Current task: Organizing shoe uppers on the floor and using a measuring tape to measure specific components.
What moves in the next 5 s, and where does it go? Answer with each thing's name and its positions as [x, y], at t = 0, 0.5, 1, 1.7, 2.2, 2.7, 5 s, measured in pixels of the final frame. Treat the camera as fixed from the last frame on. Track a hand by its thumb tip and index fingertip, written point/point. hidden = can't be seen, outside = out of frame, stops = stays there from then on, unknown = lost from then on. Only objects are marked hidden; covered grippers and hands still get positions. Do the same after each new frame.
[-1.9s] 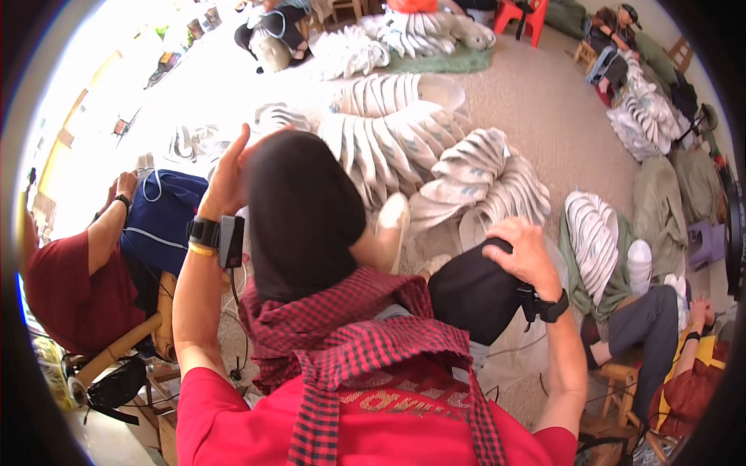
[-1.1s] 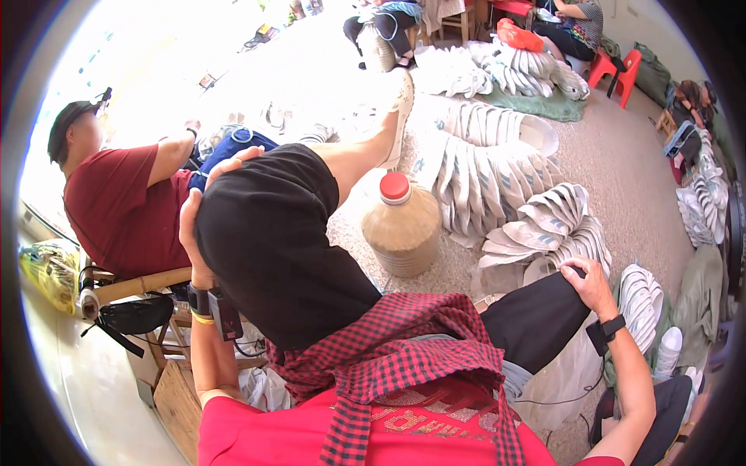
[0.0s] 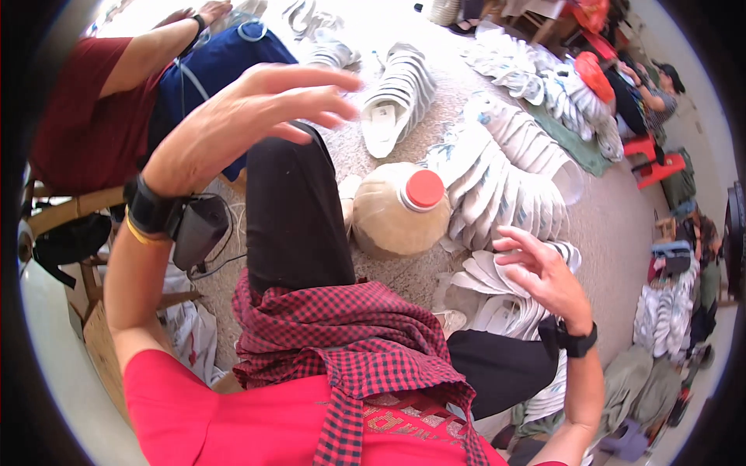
large plastic jug with red cap: [400, 212] [403, 215] [416, 249] [462, 283] [475, 292] [476, 293] [456, 286]
left hand: [319, 94]/[346, 92] [417, 164]/[388, 182] [452, 216]/[426, 198] [473, 246]/[459, 236] [479, 297]/[485, 279] [485, 284]/[488, 276] unknown
right hand: [507, 274]/[504, 231] [418, 155]/[404, 165] [472, 238]/[454, 233] [527, 311]/[515, 314] [495, 308]/[498, 296] [471, 362]/[465, 362] [558, 351]/[554, 339]

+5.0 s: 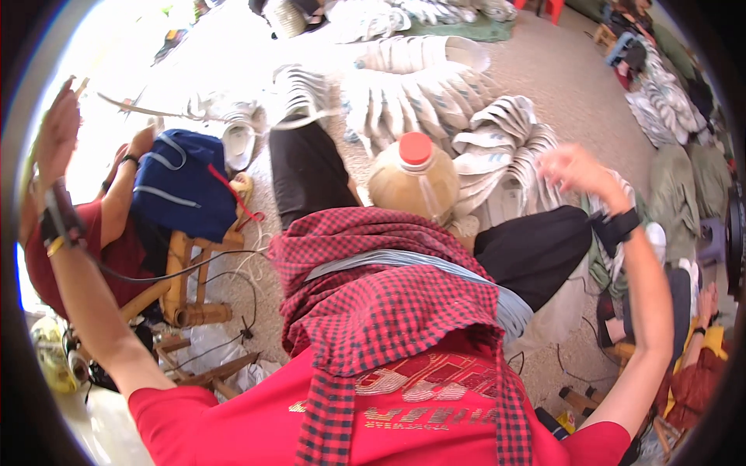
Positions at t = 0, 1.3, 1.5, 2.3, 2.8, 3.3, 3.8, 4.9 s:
white shoelace: hidden [271, 38] [282, 57] [314, 115] [305, 92] [314, 104] [311, 116] outside
right hand: [549, 165]/[541, 161] [488, 100]/[472, 92] [558, 124]/[552, 115] [485, 172]/[477, 160] [511, 186]/[509, 164] [509, 189]/[508, 172] [501, 181]/[499, 161] outside

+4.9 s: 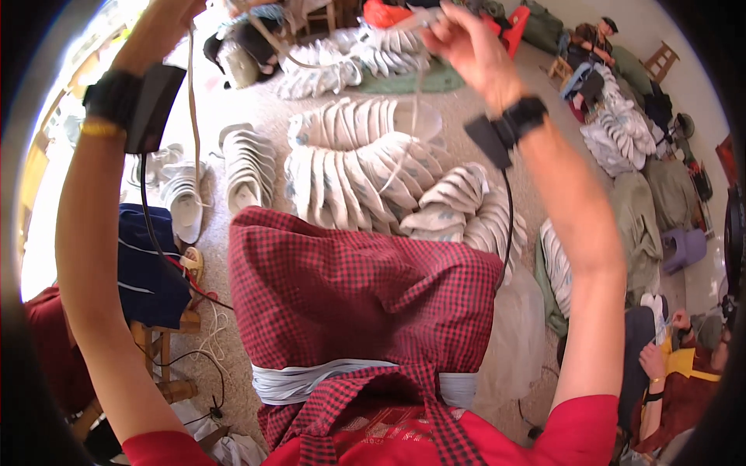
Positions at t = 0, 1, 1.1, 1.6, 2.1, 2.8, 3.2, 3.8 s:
nested stack of white shoe uppers: hidden [433, 242] [432, 241] [433, 243] [432, 242] [437, 237] [439, 233] [451, 231]
left hand: outside [424, 237]/[429, 210] [419, 249]/[431, 206] [415, 259]/[426, 204] [411, 255]/[427, 204] [429, 221]/[449, 201] [436, 226]/[449, 194] [442, 255]/[460, 209]
right hand: [449, 7]/[442, 23] [434, 255]/[431, 250] [433, 250]/[429, 245] [435, 260]/[431, 247] [439, 253]/[430, 244] [434, 239]/[424, 233] [435, 239]/[426, 232] [424, 263]/[417, 251]

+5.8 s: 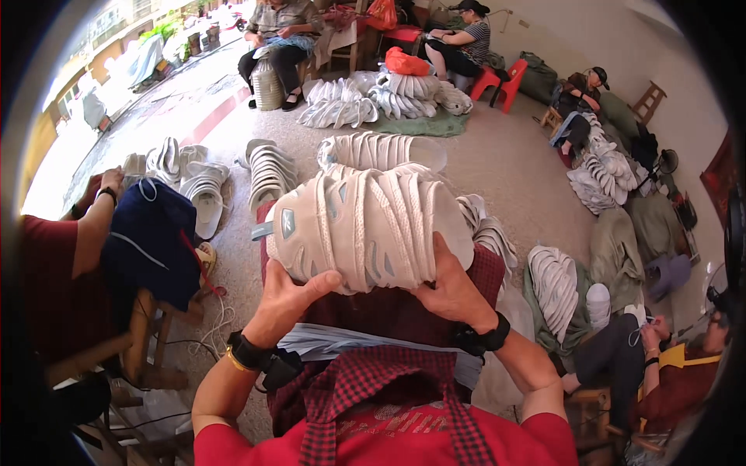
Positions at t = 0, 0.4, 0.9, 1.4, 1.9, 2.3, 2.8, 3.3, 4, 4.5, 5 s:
nested stack of white shoe uppers: [367, 230] [375, 229] [366, 208] [384, 238] [393, 262] [385, 248] [407, 231] [399, 237] [391, 253] [380, 256] [397, 248]
left hand: [335, 275]/[319, 239] [355, 284]/[335, 240] [330, 267]/[292, 200] [388, 245]/[389, 123] [407, 237]/[406, 187] [364, 240]/[352, 214] [402, 249]/[375, 210] [371, 286]/[359, 227] [406, 206]/[397, 171] [375, 194]/[372, 185] [385, 204]/[371, 162]
right hand: [407, 284]/[401, 243] [392, 289]/[385, 255] [402, 277]/[388, 226] [419, 193]/[388, 197] [427, 253]/[420, 236] [427, 264]/[433, 230] [436, 186]/[446, 154] [425, 195]/[437, 164] [411, 217]/[439, 185] [389, 211]/[420, 175] [449, 210]/[444, 184]

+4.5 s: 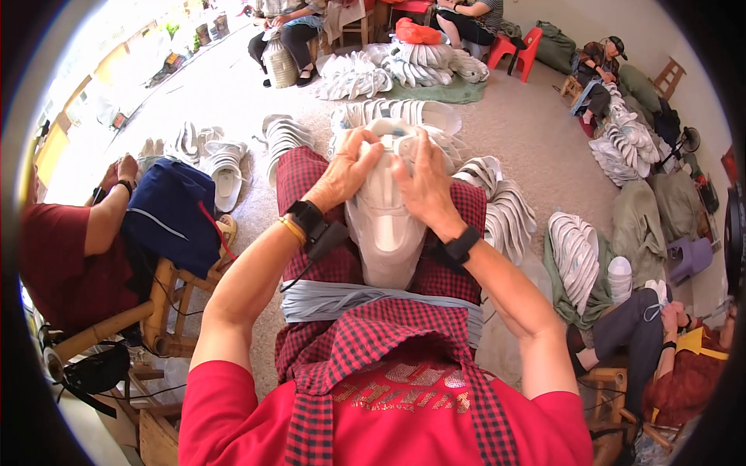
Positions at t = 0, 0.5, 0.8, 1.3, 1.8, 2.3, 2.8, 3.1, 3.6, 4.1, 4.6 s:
nested stack of white shoe uppers: [387, 210] [401, 199] [400, 203] [400, 207] [404, 200] [417, 206] [414, 201] [398, 177] stops
flat blue-gray shoelace: hidden hidden hidden hidden hidden hidden hidden hidden [405, 287] [434, 214] [457, 256]
left hand: [378, 149]/[376, 141] [385, 155]/[371, 118] [344, 219]/[344, 190] [381, 180]/[374, 163] [368, 169]/[372, 149] [405, 149]/[402, 137] [389, 144]/[384, 122] [353, 248]/[352, 243] [348, 292]/[347, 287] [338, 214]/[329, 248] [410, 248]/[404, 255]
right hand: [392, 164]/[423, 129] [450, 159]/[447, 137] [442, 284]/[438, 277] [400, 154]/[396, 130] [395, 164]/[400, 138] [389, 188]/[398, 142] [447, 168]/[447, 138] [431, 302]/[424, 296] [434, 287]/[431, 287] [520, 216]/[513, 225] [528, 241]/[527, 232]

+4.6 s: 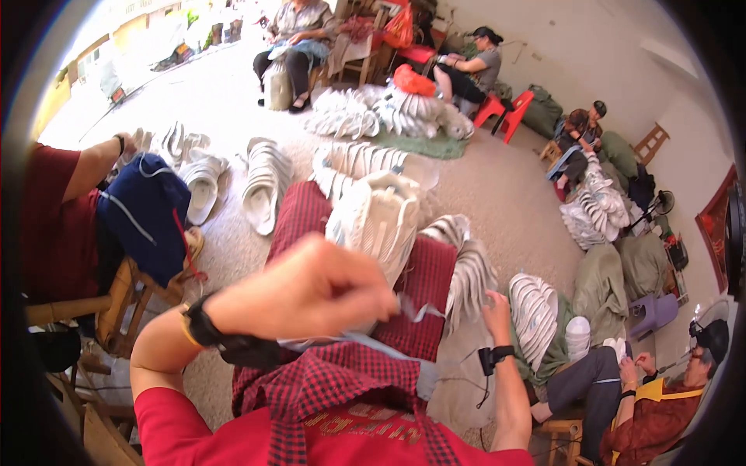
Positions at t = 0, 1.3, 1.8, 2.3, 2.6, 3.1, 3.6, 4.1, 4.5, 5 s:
nested stack of white shoe uppers: [375, 221] [375, 221] [375, 221] [375, 221] [375, 221] [382, 256] [369, 258] [376, 260] [392, 262] [407, 257]
flat blue-gray shoelace: [417, 310] [356, 329] [363, 309] [399, 276] [392, 256] [393, 260] [383, 257] [380, 250] [380, 253] [326, 229]
right hand: [488, 300]/[487, 292] [365, 334]/[358, 330] [376, 316]/[364, 308] [403, 285]/[398, 271] [396, 259]/[395, 254] [389, 256]/[389, 250] [381, 251]/[389, 243] [385, 254]/[383, 242] [385, 251]/[385, 242] [379, 262]/[379, 246]

